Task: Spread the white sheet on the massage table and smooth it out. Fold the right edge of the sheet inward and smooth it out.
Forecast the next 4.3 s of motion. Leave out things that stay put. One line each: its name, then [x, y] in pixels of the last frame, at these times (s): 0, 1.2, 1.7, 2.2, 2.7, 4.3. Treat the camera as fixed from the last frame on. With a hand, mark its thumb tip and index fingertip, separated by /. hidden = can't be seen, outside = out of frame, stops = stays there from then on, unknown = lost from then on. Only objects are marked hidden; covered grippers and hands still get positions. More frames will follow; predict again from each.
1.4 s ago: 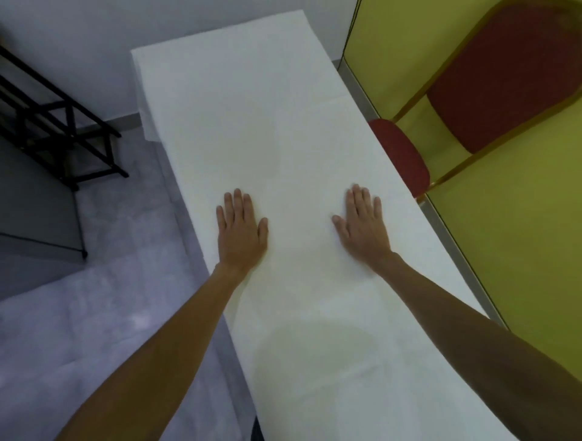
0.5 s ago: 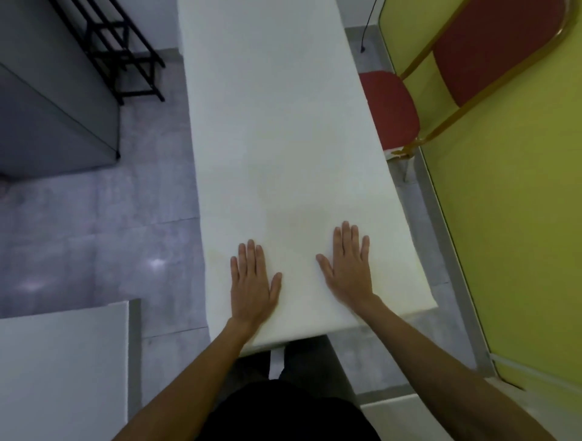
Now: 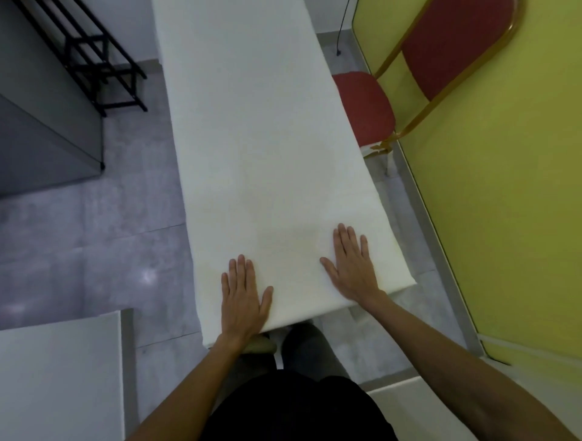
white sheet: [268, 145] [311, 169] [312, 181] [313, 190] [308, 192] [337, 231]
left hand: [268, 288]/[246, 262] [394, 296]/[410, 273] [393, 293]/[407, 272] [392, 294]/[407, 273] [393, 295]/[407, 273] [404, 286]/[419, 253]
right hand: [324, 259]/[339, 235] [407, 292]/[410, 280] [406, 300]/[408, 293] [407, 301]/[419, 313] [410, 312]/[406, 309] [345, 313]/[336, 304]

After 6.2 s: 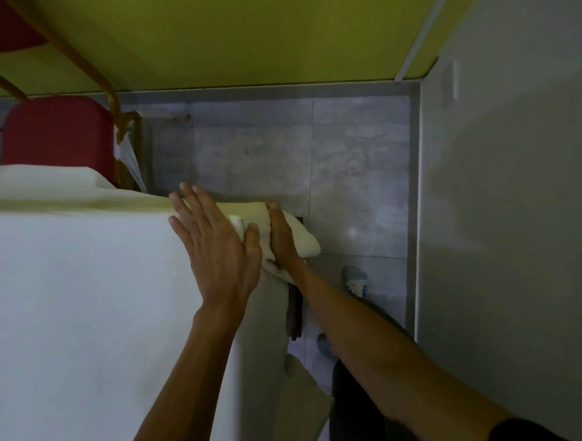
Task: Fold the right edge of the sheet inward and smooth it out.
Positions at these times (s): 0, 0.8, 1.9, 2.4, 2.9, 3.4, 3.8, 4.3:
white sheet: [100, 305] [114, 294] [26, 358] outside outside outside outside outside
left hand: [251, 217]/[197, 185] [249, 215]/[198, 186] [249, 213]/[191, 195] [248, 366]/[186, 360] outside outside outside outside
right hand: [267, 205]/[267, 206] [279, 212]/[272, 224] [237, 190]/[225, 201] [206, 294]/[194, 243] outside outside stops

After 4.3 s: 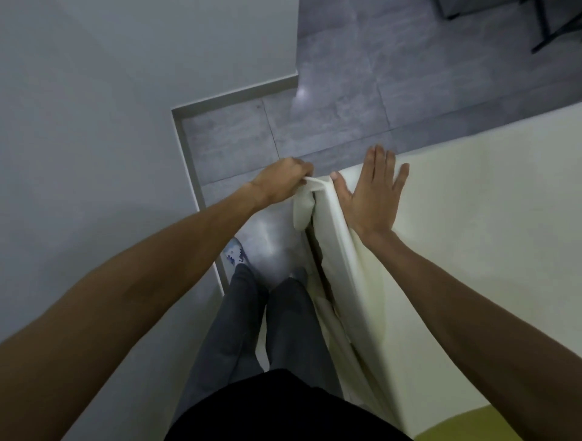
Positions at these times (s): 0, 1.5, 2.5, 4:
white sheet: [491, 246] [441, 237] [379, 212] [392, 205]
left hand: [298, 182]/[301, 181] [330, 233]/[313, 202] [314, 183]/[331, 177] [304, 191]/[308, 177]
right hand: [337, 172]/[377, 152] [343, 170]/[359, 153] [322, 186]/[340, 160] [322, 186]/[339, 164]

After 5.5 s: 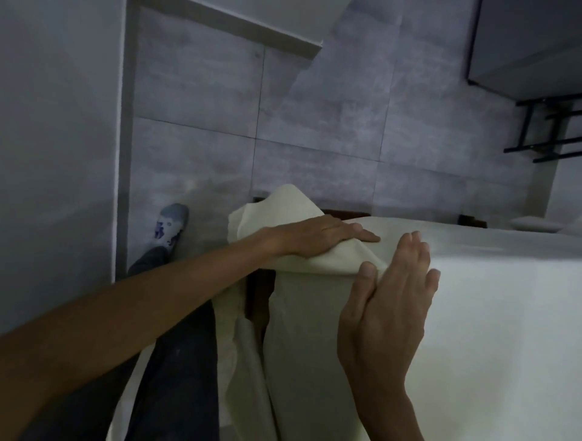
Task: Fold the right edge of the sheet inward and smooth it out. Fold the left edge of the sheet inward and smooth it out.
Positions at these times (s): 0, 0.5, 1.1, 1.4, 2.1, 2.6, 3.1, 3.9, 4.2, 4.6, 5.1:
white sheet: hidden hidden [487, 320] [489, 326] outside outside [573, 416] outside outside outside outside

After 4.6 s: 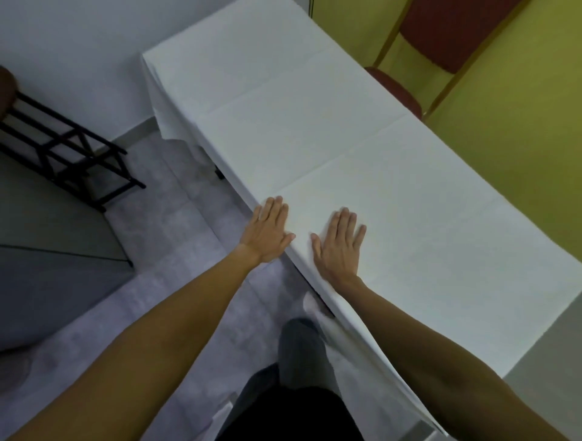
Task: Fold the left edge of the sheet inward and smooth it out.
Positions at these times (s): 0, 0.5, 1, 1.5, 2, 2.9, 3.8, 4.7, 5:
white sheet: [350, 177] [345, 157] [307, 118] [268, 103] [274, 86] [279, 89] [273, 70] [276, 94] [272, 85]
left hand: [292, 233]/[281, 205] [278, 183]/[274, 156] [210, 118]/[213, 99] [162, 75]/[164, 56] [191, 73]/[196, 54] [227, 41]/[232, 22] [265, 16]/outside [280, 4]/outside [243, 29]/[245, 16]
right hand: [316, 234]/[341, 216] [293, 190]/[318, 175] [224, 123]/[248, 110] [188, 101]/[214, 95] [203, 94]/[224, 79] [222, 67]/[247, 57] [223, 67]/[247, 53] [278, 30]/[303, 26] [277, 28]/[302, 25]

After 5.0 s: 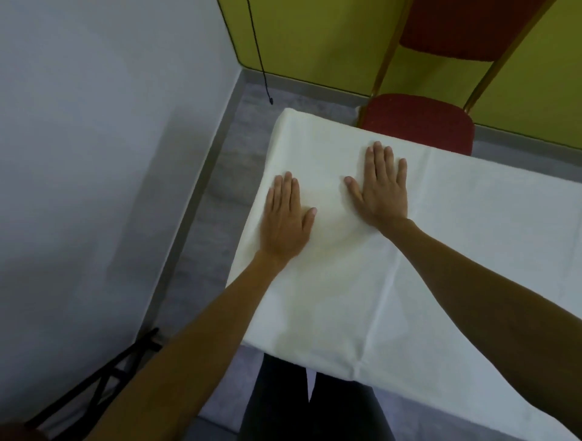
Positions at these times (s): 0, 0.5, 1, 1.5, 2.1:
white sheet: [423, 273] [397, 281] [403, 279] [381, 278] [365, 273]
left hand: [311, 209]/[292, 183] [278, 314]/[253, 286] [278, 325]/[253, 295] [237, 346]/[208, 327] [220, 344]/[219, 347]
right hand: [350, 177]/[373, 150] [347, 183]/[374, 155] [259, 269]/[267, 228] [224, 318]/[220, 292] [215, 346]/[218, 302]

